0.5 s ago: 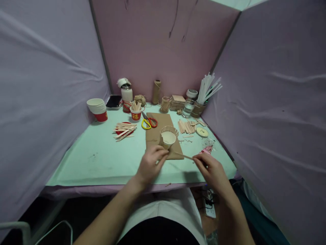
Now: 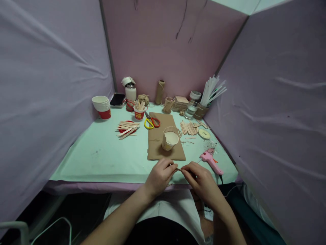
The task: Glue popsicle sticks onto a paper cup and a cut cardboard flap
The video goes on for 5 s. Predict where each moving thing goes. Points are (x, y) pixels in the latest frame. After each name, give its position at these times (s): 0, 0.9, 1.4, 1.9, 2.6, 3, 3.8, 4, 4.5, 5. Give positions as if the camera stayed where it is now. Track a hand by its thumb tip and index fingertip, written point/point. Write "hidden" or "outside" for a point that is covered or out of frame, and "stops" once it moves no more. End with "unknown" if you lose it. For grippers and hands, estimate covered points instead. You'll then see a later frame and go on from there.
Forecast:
pink hot glue gun: (210, 161) (209, 159) (204, 160) (190, 170) (189, 170) (189, 171) (186, 175) (186, 175) (191, 173) (209, 159)
wooden popsicle stick: (179, 169) (166, 157) (161, 157) (163, 160) (163, 160) (162, 159) (157, 153) (156, 152) (155, 152) (163, 156)
left hand: (177, 169)/(179, 166) (168, 160)/(168, 156) (163, 159)/(162, 156) (165, 163)/(164, 161) (166, 163)/(165, 162) (165, 162)/(163, 159) (159, 156)/(159, 153) (158, 155)/(157, 152) (156, 154)/(154, 151) (166, 159)/(164, 156)
right hand: (183, 170)/(181, 174) (207, 159)/(211, 158) (207, 167)/(196, 164) (195, 179)/(182, 175) (193, 181)/(185, 182) (194, 182)/(185, 186) (192, 185)/(186, 189) (193, 186)/(186, 190) (198, 181)/(191, 183) (206, 159)/(213, 157)

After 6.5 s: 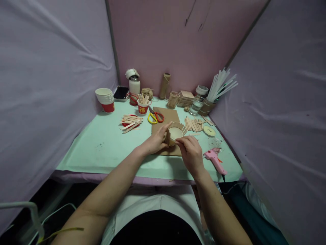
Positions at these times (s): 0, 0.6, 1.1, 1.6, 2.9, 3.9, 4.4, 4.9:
left hand: (167, 148)/(171, 123) (171, 144)/(172, 122) (168, 142)/(172, 123) (170, 142)/(173, 123) (171, 142)/(173, 138) (171, 140)/(172, 140) (176, 146)/(171, 115) (176, 145)/(168, 118)
right hand: (177, 141)/(175, 141) (175, 138)/(172, 138) (172, 137)/(171, 137) (173, 137)/(171, 137) (178, 149)/(179, 151) (175, 146)/(178, 150) (199, 139)/(202, 141) (204, 125)/(206, 124)

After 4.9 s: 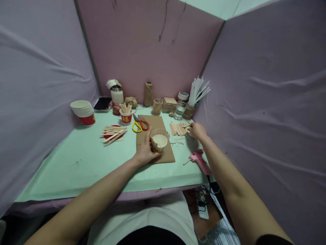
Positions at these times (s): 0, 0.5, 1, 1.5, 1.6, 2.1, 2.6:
wooden popsicle stick: hidden hidden (188, 139) (161, 176) (161, 177) (158, 178) (155, 173)
left hand: (161, 153)/(150, 127) (159, 156)/(151, 129) (146, 148)/(147, 148) (159, 174)/(162, 172) (159, 176)/(162, 174) (158, 183)/(159, 180) (156, 179)/(156, 176)
right hand: (188, 129)/(190, 128) (182, 127)/(183, 124) (193, 128)/(190, 129) (166, 161)/(162, 165) (166, 161)/(162, 164) (165, 164)/(161, 167) (189, 159)/(191, 154)

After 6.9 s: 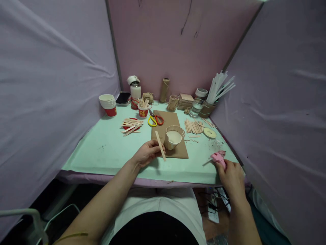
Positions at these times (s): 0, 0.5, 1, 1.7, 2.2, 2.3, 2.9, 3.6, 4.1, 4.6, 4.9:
wooden popsicle stick: (160, 146) (179, 154) (182, 147) (175, 145) (172, 143) (172, 143) (170, 141) hidden hidden hidden hidden
left hand: (163, 147)/(161, 146) (177, 153)/(179, 153) (165, 141)/(167, 130) (169, 143)/(176, 133) (171, 144)/(176, 133) (171, 144)/(176, 133) (171, 141)/(176, 134) (171, 140)/(170, 143) (170, 144)/(176, 137) (170, 142)/(171, 143) (169, 141)/(170, 142)
right hand: (217, 160)/(222, 159) (186, 154)/(187, 151) (183, 147)/(182, 149) (176, 145)/(175, 146) (174, 143)/(173, 144) (174, 142)/(172, 143) (172, 141)/(171, 141) (173, 143)/(173, 137) (178, 153)/(179, 145) (174, 149)/(177, 149) (173, 148)/(177, 148)

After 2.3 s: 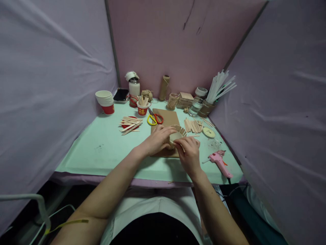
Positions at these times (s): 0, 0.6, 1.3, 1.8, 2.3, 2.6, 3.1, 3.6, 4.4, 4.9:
left hand: (172, 144)/(177, 133) (172, 141)/(178, 134) (172, 140)/(171, 143) (171, 144)/(178, 137) (171, 142)/(172, 143) stops
right hand: (175, 142)/(174, 143) (173, 141)/(172, 141) (174, 143)/(175, 138) (178, 153)/(180, 145) (174, 149)/(178, 149) (174, 148)/(177, 148) (175, 149)/(179, 139) (171, 143)/(174, 144) (174, 143)/(174, 146) (173, 145)/(175, 144)

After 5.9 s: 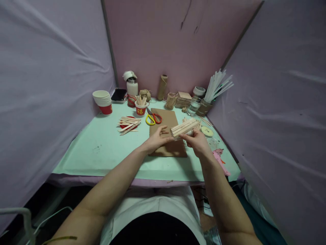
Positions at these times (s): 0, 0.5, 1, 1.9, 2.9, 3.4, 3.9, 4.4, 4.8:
paper cup covered with popsicle sticks: (184, 129) (181, 131) (182, 132) (182, 132) (182, 132) (183, 132) (181, 130) (179, 130) (181, 140)
left hand: (174, 139)/(168, 124) (177, 142)/(174, 127) (177, 143)/(174, 128) (178, 141)/(175, 128) (177, 141)/(175, 129) (176, 139)/(175, 128) (168, 129)/(170, 126) (168, 130)/(169, 126) (178, 154)/(179, 132)
right hand: (179, 134)/(184, 136) (178, 134)/(182, 132) (190, 128)/(195, 127) (190, 129)/(195, 132) (187, 132)/(192, 135) (191, 130)/(191, 133) (188, 134)/(196, 126) (177, 138)/(185, 129) (178, 149)/(190, 129)

